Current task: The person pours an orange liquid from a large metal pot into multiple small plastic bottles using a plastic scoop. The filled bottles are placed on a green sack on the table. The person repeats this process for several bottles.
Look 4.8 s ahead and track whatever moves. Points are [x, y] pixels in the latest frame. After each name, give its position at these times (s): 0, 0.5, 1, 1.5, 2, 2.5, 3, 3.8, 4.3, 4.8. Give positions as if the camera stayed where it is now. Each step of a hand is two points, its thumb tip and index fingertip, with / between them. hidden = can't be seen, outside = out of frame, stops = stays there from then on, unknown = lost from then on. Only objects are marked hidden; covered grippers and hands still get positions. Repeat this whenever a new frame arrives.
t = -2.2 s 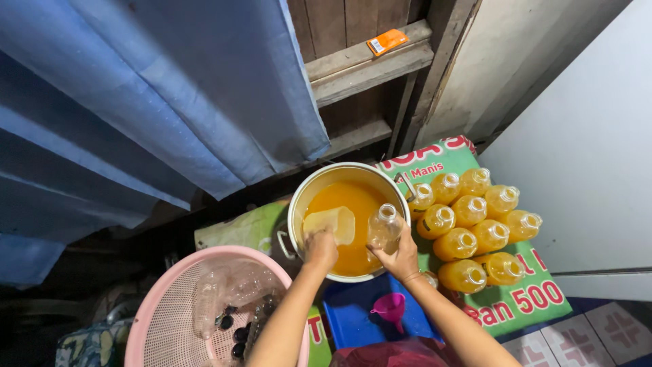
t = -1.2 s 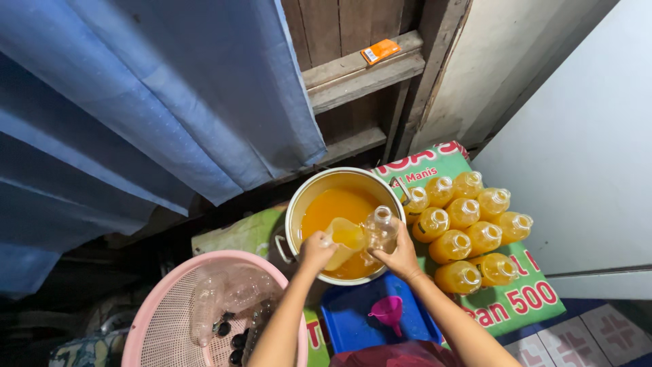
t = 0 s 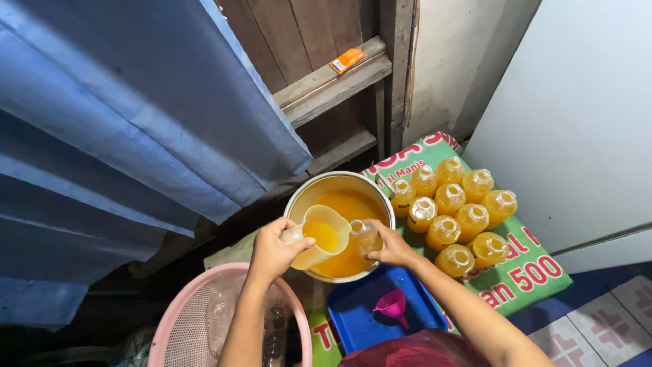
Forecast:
translucent plastic measuring scoop: [321, 236] [328, 236] [329, 235] [328, 235] [330, 233] stops
left hand: [313, 241]/[301, 235] [323, 241]/[310, 232] [325, 238]/[310, 229] [326, 237]/[309, 229] [328, 236]/[310, 226] [329, 236]/[311, 225] [330, 236]/[313, 224] [333, 235]/[314, 222] stops

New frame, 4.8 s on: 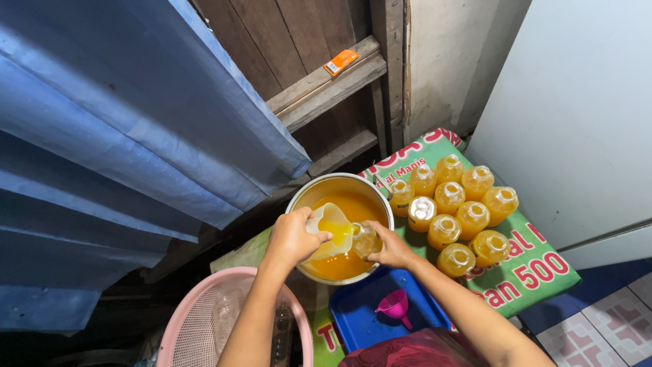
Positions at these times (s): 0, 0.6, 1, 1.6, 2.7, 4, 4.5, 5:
translucent plastic measuring scoop: [329, 231] [330, 230] [331, 230] [332, 229] [333, 227] [333, 222] [295, 226] [324, 218]
left hand: [330, 236]/[312, 222] [331, 236]/[315, 222] [333, 236]/[317, 220] [335, 235]/[319, 218] [337, 235]/[322, 217] [334, 226]/[329, 219] [347, 228]/[338, 224] [329, 224]/[316, 212]

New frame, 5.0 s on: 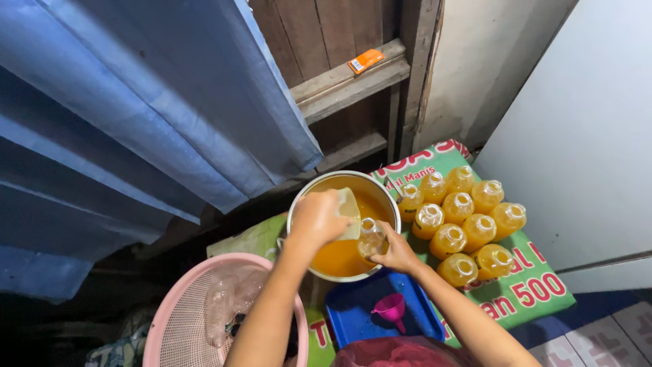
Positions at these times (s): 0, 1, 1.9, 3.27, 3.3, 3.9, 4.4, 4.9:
translucent plastic measuring scoop: [343, 213] [326, 235] [331, 234] [338, 229] stops
left hand: [348, 220]/[336, 207] [339, 253]/[341, 251] [323, 242]/[314, 241] [331, 230]/[320, 223] [331, 230]/[321, 222] stops

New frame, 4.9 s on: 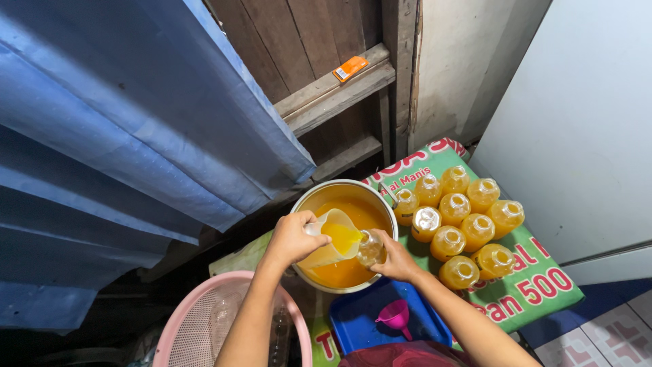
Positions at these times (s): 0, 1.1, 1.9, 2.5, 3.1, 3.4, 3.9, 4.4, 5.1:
left hand: [328, 239]/[316, 229] [330, 237]/[318, 225] [330, 238]/[319, 226] [332, 237]/[320, 225] [333, 237]/[321, 225] [334, 237]/[321, 224] [335, 236]/[323, 223] [336, 236]/[325, 220] [337, 234]/[327, 218]

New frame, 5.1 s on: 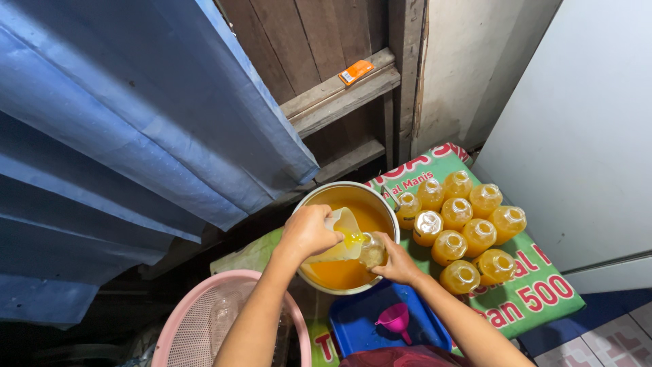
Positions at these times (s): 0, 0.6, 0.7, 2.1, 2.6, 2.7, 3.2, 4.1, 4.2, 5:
translucent plastic measuring scoop: [341, 236] [343, 234] [343, 234] [347, 233] [348, 231] [349, 230] [345, 225] [320, 226] [318, 226] [330, 203]
left hand: [340, 236]/[330, 220] [341, 235]/[332, 220] [340, 235]/[332, 221] [344, 235]/[338, 225] [344, 235]/[339, 227] [344, 235]/[340, 228] [353, 236]/[345, 228] [365, 242]/[360, 237] [362, 242]/[356, 236] [335, 223]/[325, 227]

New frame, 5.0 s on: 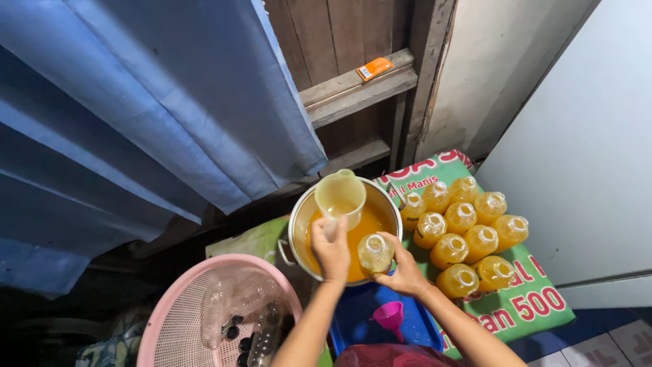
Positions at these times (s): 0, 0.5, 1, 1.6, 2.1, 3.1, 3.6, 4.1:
translucent plastic measuring scoop: [340, 199] [358, 204] [328, 226] [325, 232] [332, 249] [330, 236] [343, 235] [349, 235]
small clear plastic bottle: [375, 255] [375, 258] [382, 229] [383, 237] [380, 238] stops
left hand: [344, 219]/[333, 222] [360, 219]/[349, 223] [329, 233]/[316, 231] [340, 251]/[342, 248] [349, 263]/[346, 249] [316, 251]/[308, 241] [328, 248]/[320, 234] [337, 248]/[329, 230]
right hand: [371, 275]/[379, 233] [359, 280]/[377, 238] [367, 244]/[388, 217] [369, 246]/[386, 222] [368, 248]/[384, 223] [373, 257]/[382, 226] stops

